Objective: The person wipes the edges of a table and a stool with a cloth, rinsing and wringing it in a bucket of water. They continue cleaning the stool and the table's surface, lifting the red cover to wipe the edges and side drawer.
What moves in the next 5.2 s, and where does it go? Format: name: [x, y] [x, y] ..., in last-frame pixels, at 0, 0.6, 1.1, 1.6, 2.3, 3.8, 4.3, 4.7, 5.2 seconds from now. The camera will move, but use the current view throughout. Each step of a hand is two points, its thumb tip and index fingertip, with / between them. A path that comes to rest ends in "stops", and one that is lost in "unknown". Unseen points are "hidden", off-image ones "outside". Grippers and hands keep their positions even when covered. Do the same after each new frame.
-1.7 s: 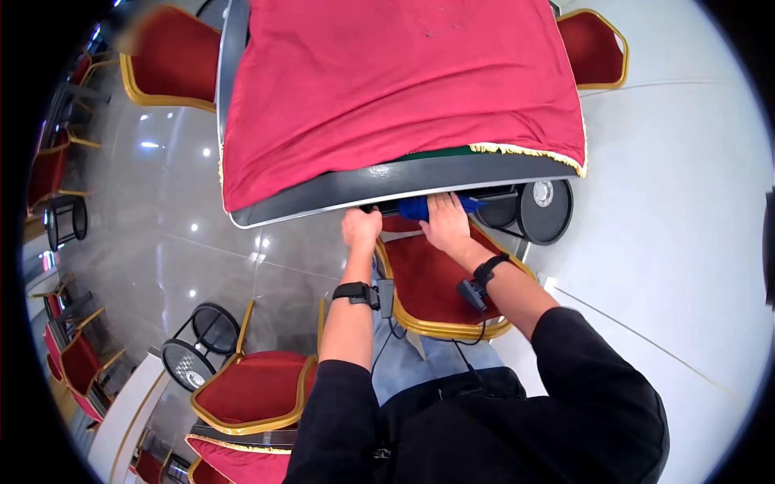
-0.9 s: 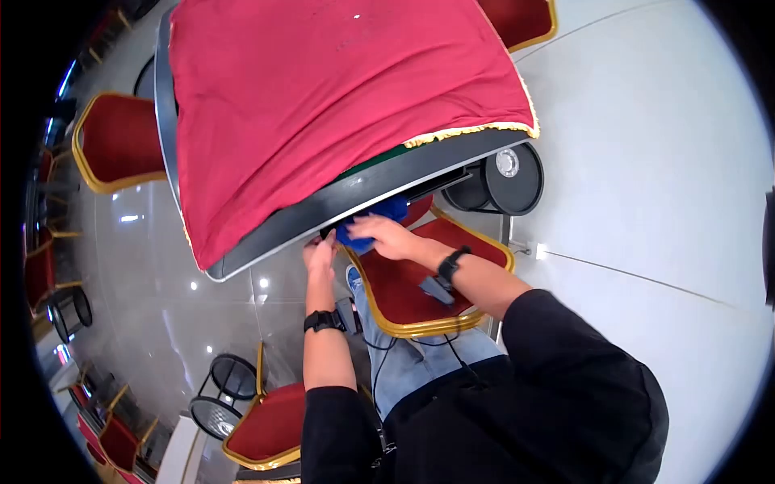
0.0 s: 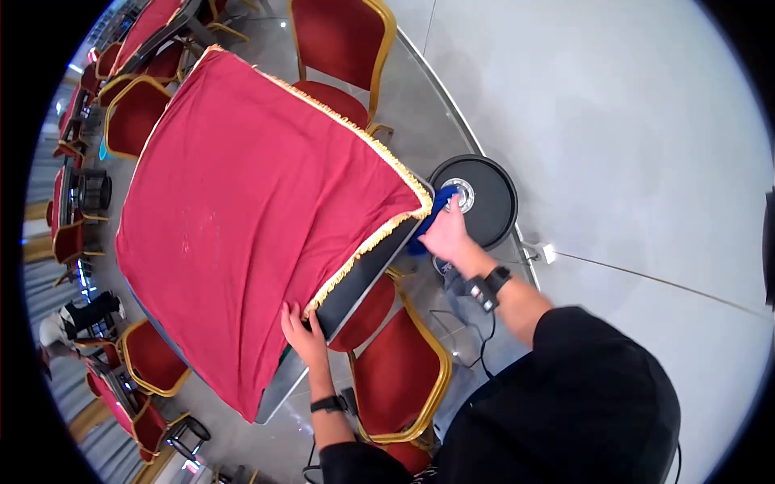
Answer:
blue cleaning cloth: [434, 212] [441, 218] [432, 195] [429, 188] [423, 168] [306, 116] [198, 62] [231, 49] [349, 105]
red fringed table cover: [254, 224] [254, 224] [254, 224] [254, 224] [254, 162] [173, 179] [175, 179] [173, 190] [173, 194]
left hand: [312, 314]/[295, 305] [324, 411]/[320, 408] [460, 452]/[455, 442] [440, 342]/[415, 336] [401, 224]/[382, 212] [229, 129]/[218, 114] [208, 154]/[188, 154] stops
right hand: [453, 195]/[412, 195] [445, 189]/[433, 197] [438, 197]/[427, 174] [433, 191]/[424, 168] [416, 176]/[405, 168] [307, 136]/[291, 129] [198, 66]/[195, 63] [231, 59]/[229, 75] [341, 116]/[349, 119]

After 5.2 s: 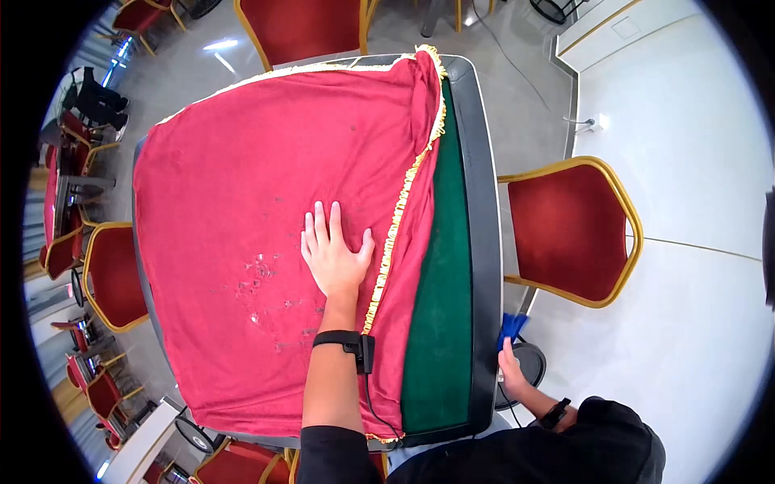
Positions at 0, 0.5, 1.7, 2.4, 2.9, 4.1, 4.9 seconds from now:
blue cleaning cloth: [511, 329] [494, 180] [507, 433] [484, 445] [493, 438] [498, 376] [496, 396]
red fringed table cover: [279, 242] [290, 248] [302, 366] [297, 350] [330, 354] [357, 356] [357, 356]
left hand: [364, 231]/[333, 203] [363, 228]/[338, 204] [440, 451]/[431, 451] [336, 445]/[318, 442] [324, 461]/[320, 462] [499, 377]/[503, 362] [489, 379]/[497, 363]
right hand: [500, 342]/[497, 328] [497, 213]/[494, 193] [501, 436]/[509, 423] [493, 431]/[488, 424] [496, 426]/[495, 421] [489, 385]/[489, 375] [491, 405]/[495, 404]

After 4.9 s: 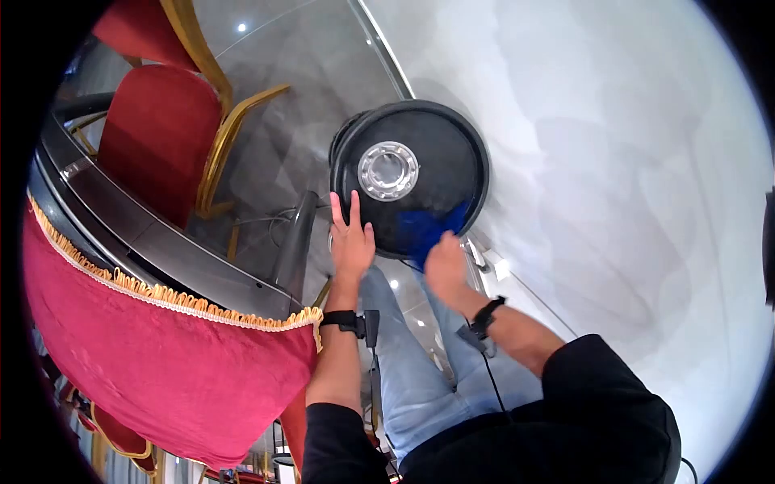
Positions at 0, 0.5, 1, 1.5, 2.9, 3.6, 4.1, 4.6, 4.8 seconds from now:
blue cleaning cloth: [430, 231] [449, 238] [474, 305] [450, 377] hidden hidden hidden hidden hidden
red fringed table cover: [157, 363] [157, 363] [157, 363] [157, 363] [157, 363] [157, 363] [157, 363] [157, 363] [95, 323]
red chair with gold frame: [163, 99] [163, 99] [163, 99] [163, 99] [163, 99] [141, 57] [128, 32] hidden hidden
left hand: [369, 223]/[353, 191] [368, 220]/[332, 197] [380, 282]/[371, 274] [250, 422]/[214, 422] [222, 440]/[197, 422] unknown
right hand: [432, 252]/[440, 245] [468, 250]/[480, 236] [488, 315]/[489, 292] [466, 383]/[458, 356] unknown

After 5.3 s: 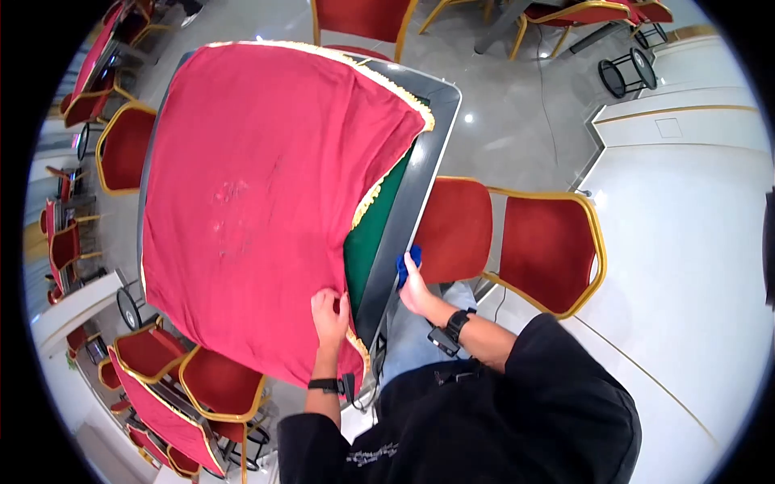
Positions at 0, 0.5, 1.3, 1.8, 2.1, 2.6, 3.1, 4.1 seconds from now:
blue cleaning cloth: [408, 265] [451, 85] [438, 102] [407, 252] [423, 233] [375, 373] [462, 236] [450, 205]
red fringed table cover: [260, 200] [268, 182] [266, 165] [276, 162] [278, 171] [267, 294] stops
left hand: [341, 297]/[335, 292] [376, 249]/[357, 221] [377, 250]/[353, 228] [381, 243]/[358, 220] [377, 248]/[360, 221] [399, 352]/[399, 351] [400, 268]/[405, 262] [390, 277]/[402, 268]
right hand: [409, 250]/[405, 248] [466, 89]/[459, 84] [445, 92]/[437, 93] [414, 233]/[402, 236] [431, 213]/[415, 218] [385, 360]/[385, 366] [461, 221]/[457, 223] [453, 230]/[453, 213]

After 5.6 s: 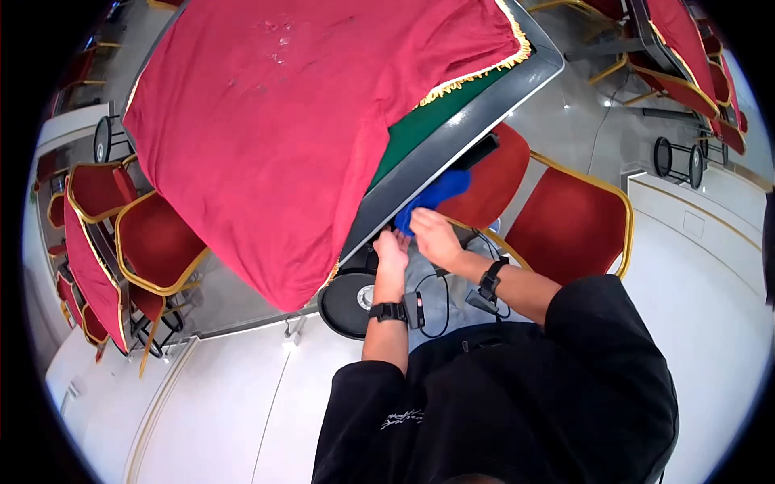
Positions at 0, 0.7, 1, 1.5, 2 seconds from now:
blue cleaning cloth: [434, 197] [416, 212] [413, 212] [419, 206] [426, 235]
left hand: [383, 222]/[387, 219] [375, 240]/[367, 236] [374, 241]/[369, 235] [375, 242]/[370, 237] [376, 239]/[375, 240]
right hand: [417, 236]/[414, 229] [389, 248]/[378, 229] [407, 228]/[395, 207] [406, 223]/[394, 209] [449, 231]/[439, 232]

